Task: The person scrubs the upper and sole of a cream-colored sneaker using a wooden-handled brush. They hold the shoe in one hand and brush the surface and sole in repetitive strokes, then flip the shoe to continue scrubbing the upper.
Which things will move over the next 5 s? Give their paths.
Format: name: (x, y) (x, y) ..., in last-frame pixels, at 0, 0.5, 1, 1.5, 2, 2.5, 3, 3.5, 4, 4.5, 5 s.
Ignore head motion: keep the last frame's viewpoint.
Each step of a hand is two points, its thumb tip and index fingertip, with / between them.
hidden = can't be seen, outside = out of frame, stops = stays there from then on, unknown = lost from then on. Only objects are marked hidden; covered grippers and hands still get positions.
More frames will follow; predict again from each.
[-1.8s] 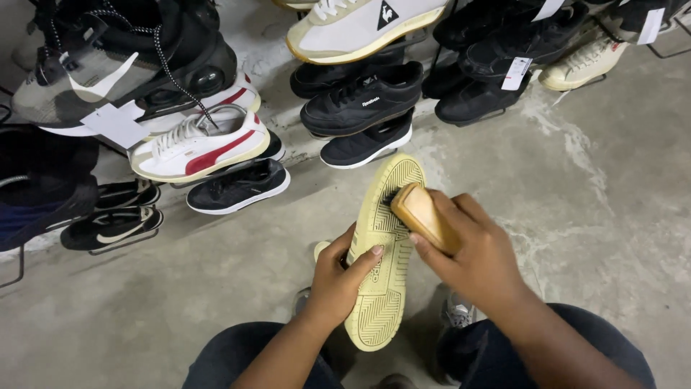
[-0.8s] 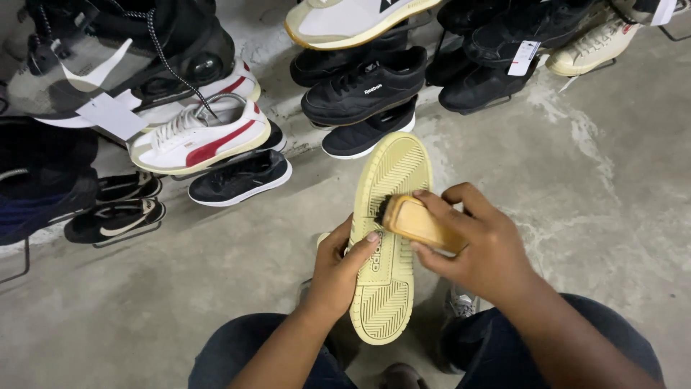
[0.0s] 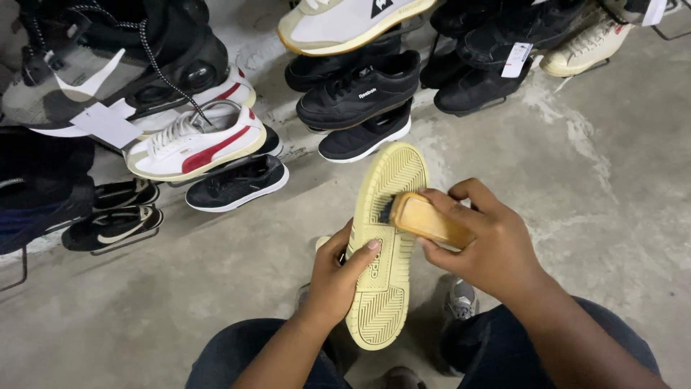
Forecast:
cream Adidas sneaker: (385, 246) (384, 243) (379, 241) (390, 248) (395, 251) (390, 249) (394, 248) (388, 246) (394, 248) (397, 256) (395, 254)
wooden shoe brush: (430, 220) (425, 223) (436, 212) (440, 207) (448, 194) (456, 200) (451, 192) (432, 216) (460, 185) (445, 216) (466, 187)
left hand: (378, 243)/(387, 223) (373, 240)/(380, 216) (368, 238)/(380, 224) (382, 246)/(391, 228) (390, 253)/(398, 225) (380, 254)/(393, 226) (395, 255)/(392, 213) (385, 249)/(392, 221) (390, 255)/(398, 224) (400, 263)/(399, 220) (387, 259)/(398, 226)
right hand: (426, 239)/(427, 196) (422, 243)/(423, 194) (437, 233)/(430, 190) (438, 224)/(435, 179) (447, 215)/(447, 170) (447, 219)/(458, 172) (436, 208)/(461, 162) (422, 237)/(437, 186) (447, 204)/(474, 152) (435, 233)/(443, 181) (459, 204)/(474, 155)

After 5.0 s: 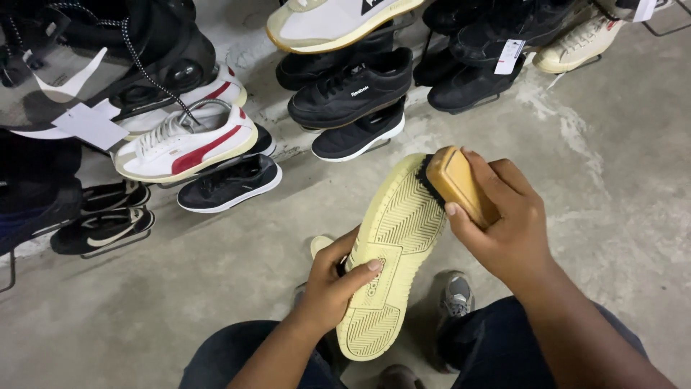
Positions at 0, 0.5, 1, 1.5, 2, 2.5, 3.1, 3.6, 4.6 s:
cream Adidas sneaker: (389, 256) (372, 245) (374, 247) (381, 251) (384, 253) (375, 252) (361, 231) (358, 229) (342, 223)
wooden shoe brush: (460, 188) (453, 201) (429, 223) (406, 233) (394, 244) (397, 253) (386, 248) (381, 256) (381, 258)
left hand: (381, 262)/(391, 228) (351, 245)/(371, 228) (361, 240)/(370, 227) (374, 245)/(381, 221) (355, 220)/(382, 214) (359, 230)/(374, 233) (341, 227)/(357, 215) (341, 231)/(353, 214) (322, 223)/(342, 204)
right hand: (453, 205)/(468, 156) (442, 219)/(453, 169) (424, 241)/(430, 196) (400, 256)/(402, 204) (389, 262)/(384, 214) (404, 270)/(378, 229) (388, 269)/(382, 216) (377, 279)/(377, 225) (382, 275)/(376, 228)

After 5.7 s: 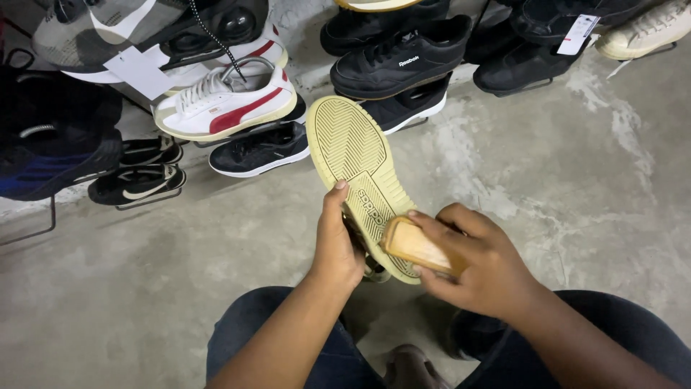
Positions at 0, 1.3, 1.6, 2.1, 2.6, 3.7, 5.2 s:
cream Adidas sneaker: (365, 191) (390, 206) (385, 207) (381, 204) (376, 201) (404, 224) (404, 221)
wooden shoe brush: (421, 246) (441, 218) (439, 225) (447, 217) (436, 239) (442, 243) (476, 196)
left hand: (344, 185)/(364, 173) (366, 196)/(392, 185) (359, 195)/(392, 181) (353, 185)/(379, 186) (351, 182)/(379, 183) (397, 201)/(403, 209) (382, 202)/(407, 207)
right hand: (417, 267)/(411, 216) (433, 235)/(444, 187) (432, 243)/(439, 193) (440, 233)/(445, 187) (431, 252)/(422, 209) (442, 257)/(427, 216) (467, 211)/(479, 164)

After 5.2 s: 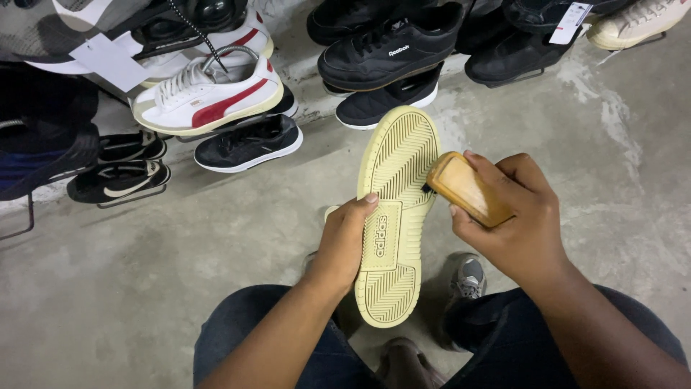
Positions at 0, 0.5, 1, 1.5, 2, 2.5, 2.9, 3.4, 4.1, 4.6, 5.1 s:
cream Adidas sneaker: (395, 217) (381, 205) (338, 199) (348, 199) (348, 204) (345, 204) (343, 205) (339, 202) (327, 195) stops
wooden shoe brush: (469, 190) (432, 212) (401, 243) (412, 232) (401, 253) (410, 238) (404, 249) (412, 234) (412, 243) (405, 251) (424, 242)
left hand: (373, 198)/(398, 203) (357, 186)/(382, 190) (310, 195)/(331, 182) (329, 197)/(345, 189) (322, 199)/(346, 191) (323, 197)/(340, 190) (314, 196)/(343, 191) (317, 193)/(337, 185) (313, 199)/(327, 190) (308, 202)/(326, 190) (305, 203)/(325, 184)
right hand: (459, 205)/(471, 157) (426, 234)/(434, 175) (416, 256)/(395, 226) (448, 230)/(402, 226) (434, 248)/(386, 255) (443, 232)/(397, 233) (433, 240)/(393, 241) (447, 230)/(400, 228) (432, 257)/(397, 229) (391, 295)/(385, 228) (400, 271)/(397, 235)

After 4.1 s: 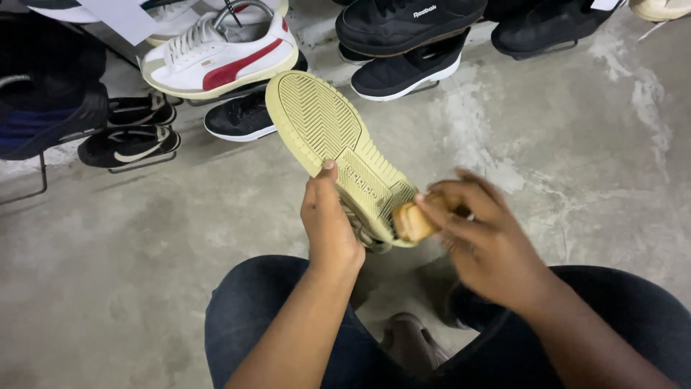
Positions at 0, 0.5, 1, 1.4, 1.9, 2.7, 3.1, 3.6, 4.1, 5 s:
cream Adidas sneaker: (343, 162) (340, 163) (340, 160) (340, 173) (334, 167) (326, 159) (326, 157) (344, 157) (360, 157) (353, 156)
wooden shoe brush: (430, 214) (422, 222) (441, 214) (440, 227) (441, 222) (449, 223) (417, 241) (437, 217) (450, 208) (421, 242)
left hand: (329, 166)/(342, 157) (324, 169)/(342, 158) (321, 169)/(341, 152) (308, 166)/(337, 146) (296, 170)/(327, 147) (287, 170)/(318, 144) (293, 171)/(323, 147) (331, 178)/(332, 148) (348, 181)/(347, 149) (337, 176)/(336, 147)
right hand: (448, 230)/(415, 198) (405, 265)/(403, 197) (414, 243)/(414, 205) (412, 261)/(410, 224) (407, 245)/(408, 224) (416, 249)/(422, 222) (387, 283)/(390, 244) (401, 242)/(405, 211) (413, 236)/(431, 190) (391, 282)/(395, 229)

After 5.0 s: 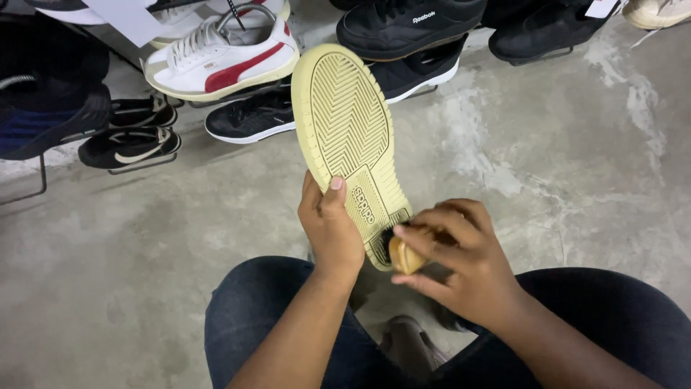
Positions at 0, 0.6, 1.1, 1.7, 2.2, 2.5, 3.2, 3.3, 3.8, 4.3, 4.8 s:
cream Adidas sneaker: (355, 159) (358, 161) (378, 157) (356, 158) (332, 162) (327, 163) (355, 158) (356, 160) (361, 161) (361, 156) (349, 157)
wooden shoe brush: (422, 244) (425, 240) (431, 234) (452, 221) (437, 245) (443, 246) (459, 224) (467, 211) (425, 250) (442, 227) (433, 235)
left hand: (340, 177)/(338, 149) (338, 177)/(343, 148) (367, 172)/(371, 153) (339, 168)/(341, 145) (292, 172)/(327, 144) (289, 168)/(318, 135) (332, 183)/(352, 151) (332, 184)/(349, 148) (342, 175)/(348, 160) (357, 175)/(359, 172) (333, 171)/(335, 146)
right hand: (392, 284)/(396, 230) (393, 276)/(396, 234) (397, 269)/(403, 222) (423, 246)/(422, 210) (405, 267)/(406, 247) (415, 267)/(414, 242) (423, 241)/(435, 210) (432, 224)/(446, 193) (384, 284)/(396, 250) (404, 245)/(415, 210) (396, 262)/(406, 222)

